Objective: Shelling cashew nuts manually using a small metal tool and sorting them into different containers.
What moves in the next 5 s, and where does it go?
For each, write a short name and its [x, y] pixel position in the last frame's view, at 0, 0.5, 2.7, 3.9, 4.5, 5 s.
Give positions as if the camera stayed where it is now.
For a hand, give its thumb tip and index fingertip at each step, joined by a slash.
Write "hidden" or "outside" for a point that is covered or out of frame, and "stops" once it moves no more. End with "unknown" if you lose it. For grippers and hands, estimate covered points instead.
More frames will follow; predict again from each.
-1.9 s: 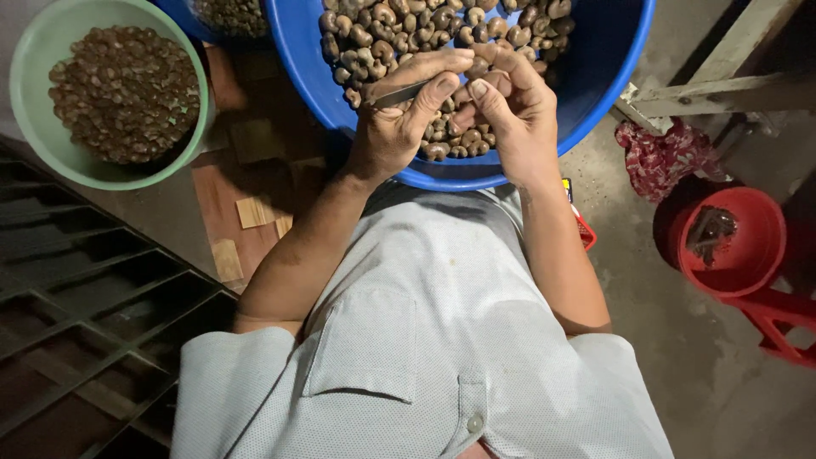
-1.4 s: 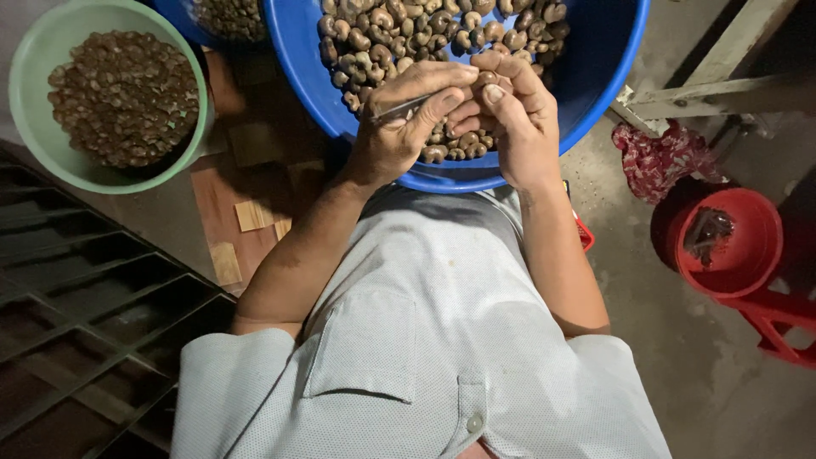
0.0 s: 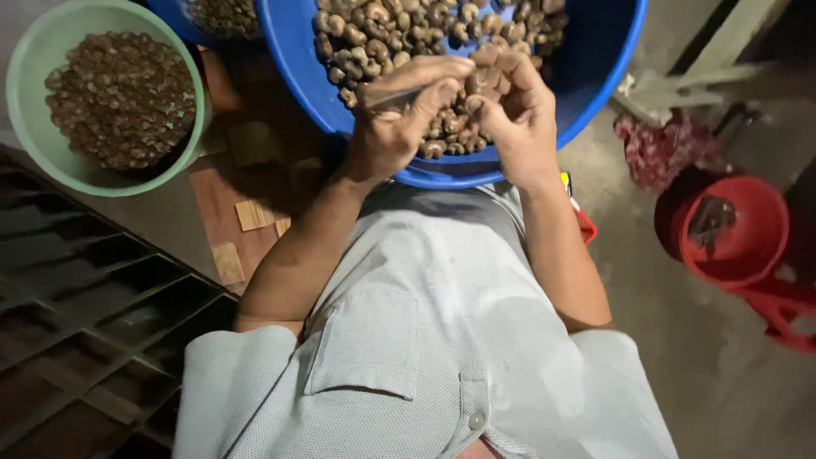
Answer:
small flat metal knife: [398, 99] [415, 93] [401, 84] [393, 100] [383, 93] [392, 95]
left hand: [451, 85]/[467, 73] [456, 87]/[468, 78] [438, 67]/[450, 58] [444, 91]/[465, 77] [437, 81]/[456, 67] [442, 87]/[463, 77]
right hand: [473, 92]/[477, 57] [595, 151]/[593, 158] [478, 58]/[502, 69] [474, 91]/[468, 52] [471, 92]/[466, 53] [459, 95]/[470, 53]

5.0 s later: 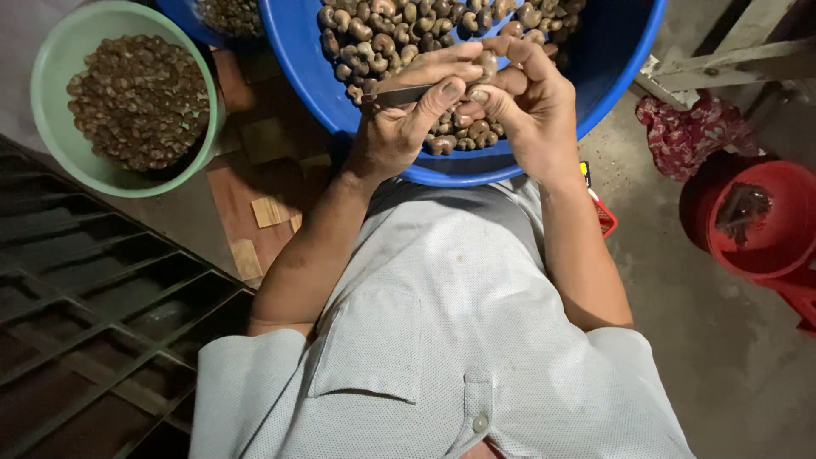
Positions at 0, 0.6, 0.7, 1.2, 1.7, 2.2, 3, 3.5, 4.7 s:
small flat metal knife: [403, 94] [396, 89] [403, 92] [402, 90] [401, 88] [408, 100] [409, 102] [352, 57] hidden
left hand: [455, 84]/[477, 72] [450, 72]/[468, 59] [454, 77]/[473, 63] [452, 76]/[471, 62] [453, 75]/[474, 60] [465, 90]/[484, 70] [469, 87]/[484, 68] [416, 39]/[419, 36] unknown
right hand: [474, 92]/[485, 46] [463, 97]/[483, 56] [463, 97]/[483, 55] [474, 91]/[484, 53] [477, 85]/[484, 57] [484, 85]/[484, 39] [484, 92]/[484, 53] [671, 144]/[675, 154] [214, 325]/[276, 291]

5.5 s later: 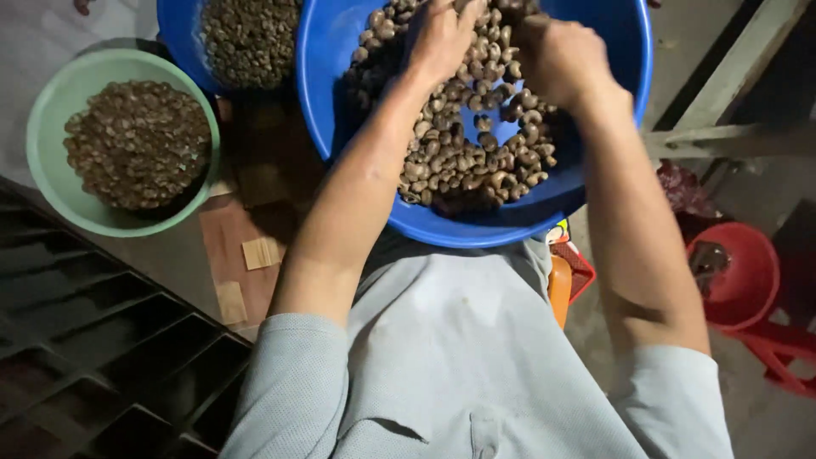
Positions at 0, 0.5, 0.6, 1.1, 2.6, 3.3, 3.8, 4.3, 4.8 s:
brown cashew nut: hidden hidden [512, 46] hidden [530, 3] [542, 11] [539, 15] [532, 14] [540, 10]
left hand: outside outside/[489, 11] outside/[492, 6] outside/[464, 39] [520, 10]/outside [520, 8]/outside [524, 13]/outside [515, 6]/outside [528, 14]/outside
right hand: [523, 54]/[530, 46] [498, 69]/[501, 58] [503, 53]/[505, 48] [533, 8]/[535, 10] [520, 19]/[533, 5] [523, 24]/[553, 3] [520, 24]/[554, 20] [522, 22]/[530, 15] [543, 5]/[536, 12]

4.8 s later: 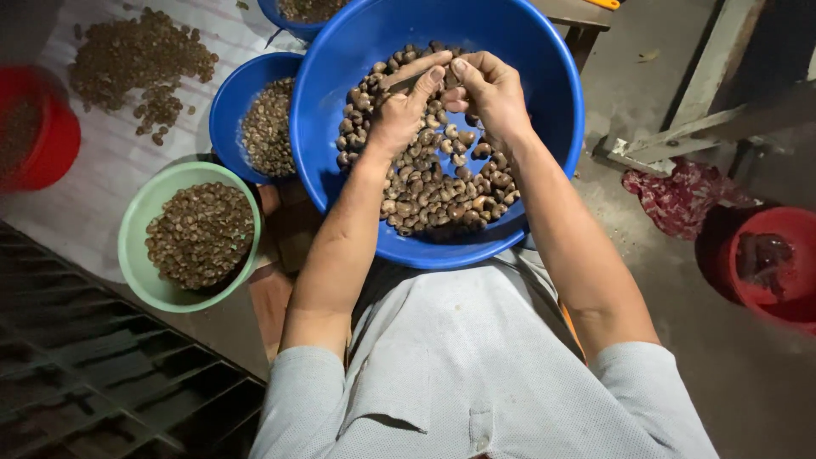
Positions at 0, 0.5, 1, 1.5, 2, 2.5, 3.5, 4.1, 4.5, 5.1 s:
small flat metal knife: [404, 84] [402, 83] [393, 77] [392, 77] [396, 81] [400, 80] [408, 78] [394, 79] [405, 103] [404, 102]
left hand: [439, 71]/[449, 58] [438, 72]/[449, 58] [427, 66]/[440, 52] [427, 65]/[444, 53] [428, 70]/[440, 57] [436, 90]/[434, 102] [428, 72]/[438, 74] [428, 71]/[440, 58] [446, 95]/[460, 82] [445, 94]/[458, 83]
right hand: [455, 63]/[454, 68] [447, 74]/[445, 57] [447, 73]/[444, 57] [448, 72]/[447, 59] [454, 73]/[464, 73] [628, 175]/[639, 180] [485, 131]/[471, 118] [460, 96]/[456, 93] [464, 99]/[466, 77] [455, 108]/[462, 93]

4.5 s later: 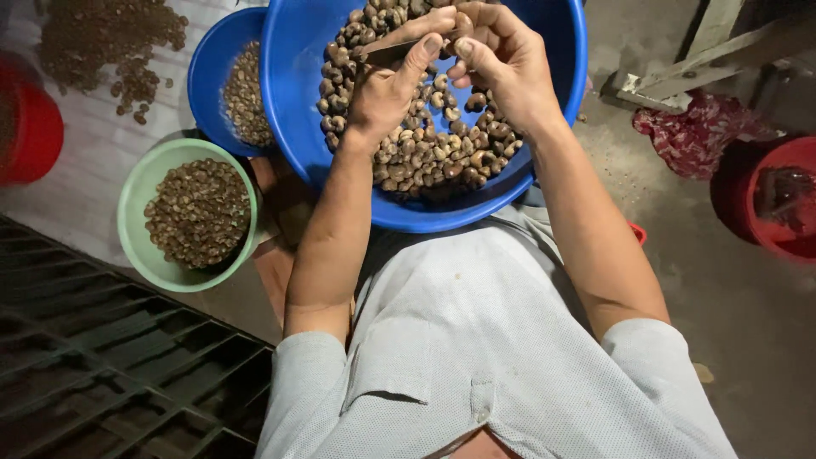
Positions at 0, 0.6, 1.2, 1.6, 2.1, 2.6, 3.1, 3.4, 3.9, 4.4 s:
small flat metal knife: [390, 54] [389, 52] [388, 52] [389, 54] [383, 54] [389, 56] [389, 53] [385, 52] [406, 60] [401, 60]
brown cashew nut: [462, 26] [454, 39] [454, 34] [457, 32] [462, 30] [455, 35] [452, 48] [447, 43] [460, 48] [464, 40]
left hand: [437, 40]/[453, 22] [436, 39]/[450, 23] [429, 41]/[446, 25] [432, 46]/[454, 33] [422, 43]/[448, 31] [432, 49]/[454, 39] [431, 47]/[447, 34] [426, 40]/[441, 25] [443, 52]/[457, 38] [438, 49]/[455, 35]
right hand: [459, 43]/[460, 15] [448, 54]/[456, 36] [459, 45]/[451, 23] [455, 49]/[453, 14] [463, 45]/[454, 15] [451, 53]/[454, 19] [445, 63]/[454, 32] [446, 56]/[447, 25] [457, 51]/[446, 42] [464, 43]/[451, 41]

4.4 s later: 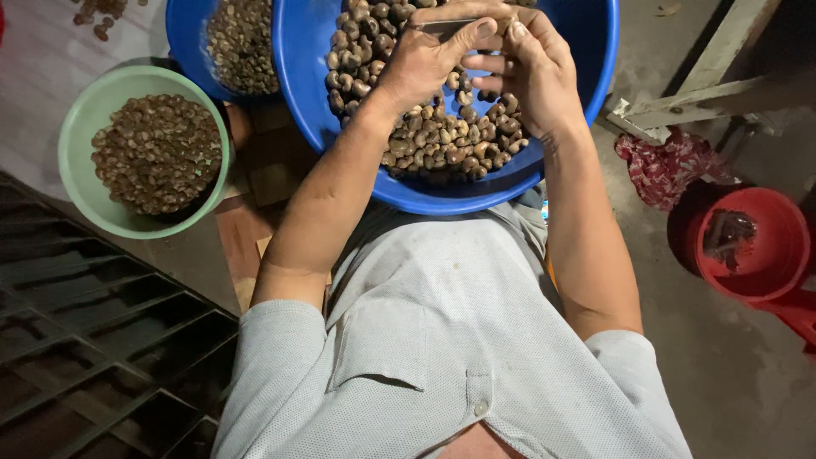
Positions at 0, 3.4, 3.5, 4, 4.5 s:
small flat metal knife: [446, 27] hidden [450, 16] [446, 25] [427, 29]
brown cashew nut: hidden hidden hidden [496, 64] [485, 22]
left hand: [490, 23]/[507, 12] [480, 22]/[476, 36] [469, 17]/[474, 24] [463, 21]/[471, 16] [472, 15]/[481, 9]
right hand: [511, 24]/[495, 20] [618, 61]/[595, 27] [579, 66]/[560, 35] [503, 78]/[495, 75] [481, 31]/[484, 18]

